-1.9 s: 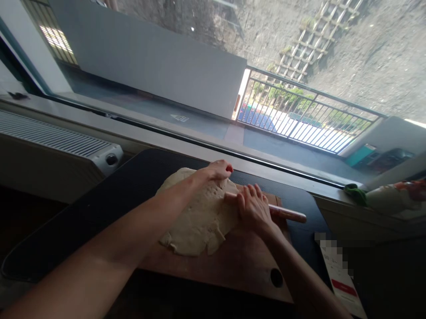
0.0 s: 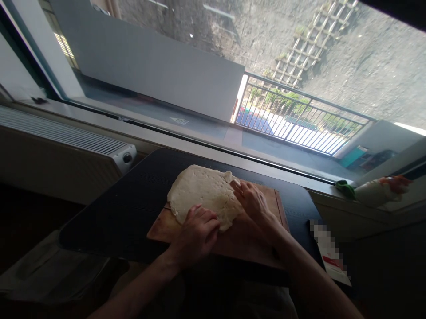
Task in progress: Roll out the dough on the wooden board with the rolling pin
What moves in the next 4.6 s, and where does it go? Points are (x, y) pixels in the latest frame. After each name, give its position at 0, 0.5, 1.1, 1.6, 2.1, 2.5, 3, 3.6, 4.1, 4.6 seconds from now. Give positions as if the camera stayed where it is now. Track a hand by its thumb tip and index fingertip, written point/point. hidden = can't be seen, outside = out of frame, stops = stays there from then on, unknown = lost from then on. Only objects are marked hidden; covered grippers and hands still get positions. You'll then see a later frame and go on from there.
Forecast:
wooden rolling pin: (257, 209) (263, 213) (255, 197) (262, 193) (273, 219) (270, 219) (283, 216) (278, 233) (285, 232) (279, 222)
flat sheet of dough: (204, 197) (206, 200) (204, 202) (208, 207) (209, 204) (208, 204) (209, 203) (207, 206) (213, 213) (212, 210)
left hand: (216, 228)/(222, 227) (194, 169)/(185, 174) (182, 182)/(178, 184) (175, 206)/(171, 201) (234, 218)/(237, 219) (235, 218)/(238, 215) (242, 228)/(247, 220) (238, 185)/(239, 185) (247, 197)/(246, 193) (244, 190)/(245, 192)
right hand: (235, 194)/(236, 190) (243, 188)/(244, 187) (231, 180)/(232, 178) (232, 176)/(235, 171) (250, 201)/(248, 199) (245, 202)/(244, 198) (250, 191)/(250, 196) (242, 220)/(247, 203) (258, 206)/(254, 206) (256, 197)/(254, 195)

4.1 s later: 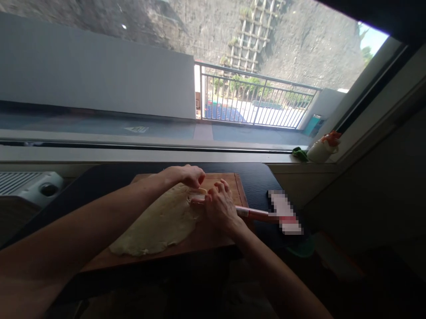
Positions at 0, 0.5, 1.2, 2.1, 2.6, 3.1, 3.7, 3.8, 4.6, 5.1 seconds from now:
wooden rolling pin: (238, 211) (234, 203) (232, 213) (229, 189) (227, 190) (224, 200) (226, 206) (225, 208) (222, 202) (220, 196)
flat sheet of dough: (162, 219) (164, 216) (162, 218) (153, 211) (150, 213) (149, 214) (149, 214) (150, 214) (149, 213) (154, 214)
left hand: (199, 191)/(199, 187) (197, 185)/(200, 186) (201, 192)/(202, 190) (166, 203)/(171, 203) (160, 218)/(169, 211) (162, 218)/(169, 212) (174, 216)/(179, 205) (177, 214)/(182, 204) (177, 215)/(181, 204) (164, 201)/(168, 194)
right hand: (207, 196)/(207, 197) (207, 188)/(208, 186) (202, 209)/(203, 195) (198, 178)/(204, 175) (198, 181)/(204, 176) (198, 195)/(203, 182) (214, 204)/(209, 197) (212, 207)/(207, 198) (206, 201)/(203, 196) (196, 192)/(191, 186)

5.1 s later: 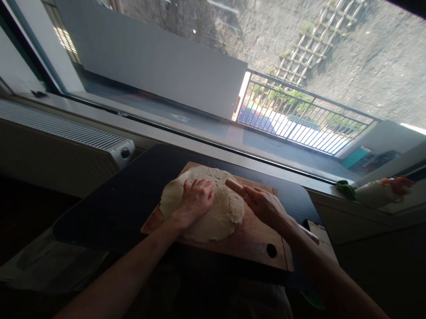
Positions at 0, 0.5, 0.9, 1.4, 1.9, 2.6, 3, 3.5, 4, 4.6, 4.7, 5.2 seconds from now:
wooden rolling pin: (268, 209) (259, 200) (269, 211) (276, 208) (264, 157) (262, 151) (260, 166) (267, 180) (273, 179) (273, 182) (267, 187) (266, 191)
left hand: (214, 194)/(216, 189) (213, 192)/(215, 186) (216, 181)/(220, 178) (228, 184)/(231, 177) (216, 207)/(220, 201) (215, 210)/(220, 202) (215, 210)/(220, 203) (234, 230)/(239, 230) (242, 224)/(243, 223) (215, 231)/(221, 232) (213, 232)/(220, 231) (214, 234)/(223, 233)
right hand: (245, 197)/(239, 189) (235, 187)/(230, 182) (248, 196)/(245, 193) (259, 193)/(257, 196) (257, 147)/(261, 148) (254, 143)/(258, 147) (256, 153)/(260, 156) (261, 166)/(266, 170) (265, 166)/(270, 171) (256, 173)/(263, 177) (256, 175)/(262, 181) (256, 179)/(263, 186)

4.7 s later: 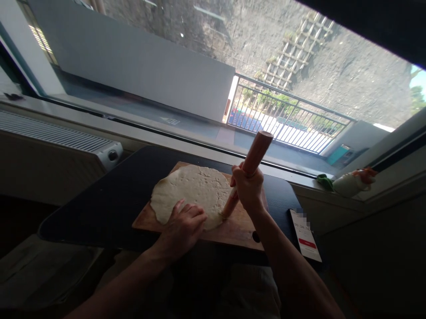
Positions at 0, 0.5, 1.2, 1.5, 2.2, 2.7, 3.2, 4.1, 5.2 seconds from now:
wooden rolling pin: (246, 176) (245, 180) (241, 167) (238, 166) (245, 162) (242, 162) (236, 158) (246, 153) (233, 152)
left hand: (201, 223)/(208, 222) (203, 225)/(211, 223) (201, 225)/(212, 222) (201, 226)/(212, 221) (209, 208)/(214, 201) (209, 208)/(214, 201) (209, 208)/(214, 201) (210, 200)/(212, 197) (209, 200)/(214, 195)
right hand: (236, 167)/(242, 172) (236, 170)/(242, 176) (232, 162)/(237, 164) (231, 161)/(236, 164) (232, 161)/(236, 163) (231, 158)/(236, 161) (229, 156)/(234, 158) (233, 151)/(238, 152) (227, 150)/(231, 151)

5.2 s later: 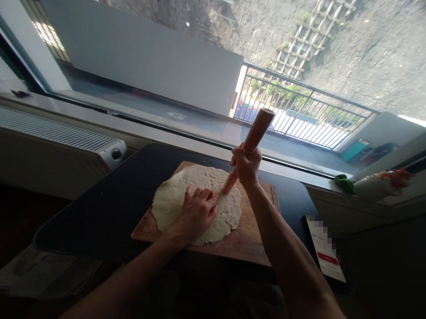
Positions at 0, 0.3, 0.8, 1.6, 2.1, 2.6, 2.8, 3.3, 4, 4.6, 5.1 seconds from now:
wooden rolling pin: (246, 153) (246, 150) (237, 147) (240, 193) (247, 202) (247, 196) (246, 195) (248, 199) (244, 211) (245, 210) (245, 204)
flat sheet of dough: (196, 203) (197, 202) (196, 203) (205, 205) stops
left hand: (217, 206)/(222, 200) (217, 206)/(222, 199) (217, 206)/(222, 199) (216, 179)/(220, 173) (230, 191)/(227, 179) (230, 191)/(229, 177) (230, 187)/(228, 176) (230, 196)/(230, 182) (225, 216)/(230, 200) (227, 215)/(230, 199) (230, 204)/(231, 191)
right hand: (239, 151)/(244, 152) (237, 149)/(242, 150) (232, 144)/(238, 145) (235, 190)/(235, 191) (244, 188)/(242, 181) (244, 186)/(243, 181) (246, 183)/(247, 179) (245, 193)/(245, 186) (244, 217)/(243, 200) (242, 215)/(244, 197) (242, 204)/(244, 191)

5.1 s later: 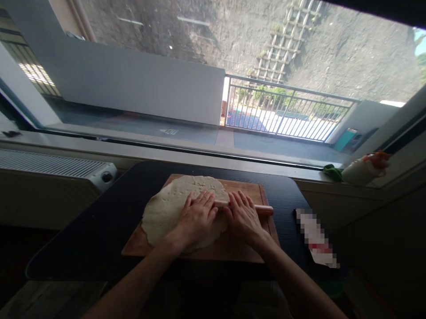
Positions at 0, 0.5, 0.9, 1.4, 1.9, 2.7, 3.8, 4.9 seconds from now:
wooden rolling pin: (230, 206) (231, 199) (231, 200) (226, 204) (213, 193) (212, 188) (245, 212) (246, 220)
left hand: (215, 209)/(217, 196) (218, 195)/(216, 184) (216, 198)/(216, 186) (206, 210)/(213, 200) (199, 196)/(200, 184) (203, 184)/(203, 176) (222, 217)/(226, 203) (222, 224)/(225, 208)
right hand: (228, 207)/(229, 194) (227, 192)/(231, 184) (227, 195)/(230, 186) (243, 208)/(237, 200) (222, 193)/(223, 186) (220, 182)/(224, 180) (257, 221)/(251, 209) (242, 233)/(244, 211)

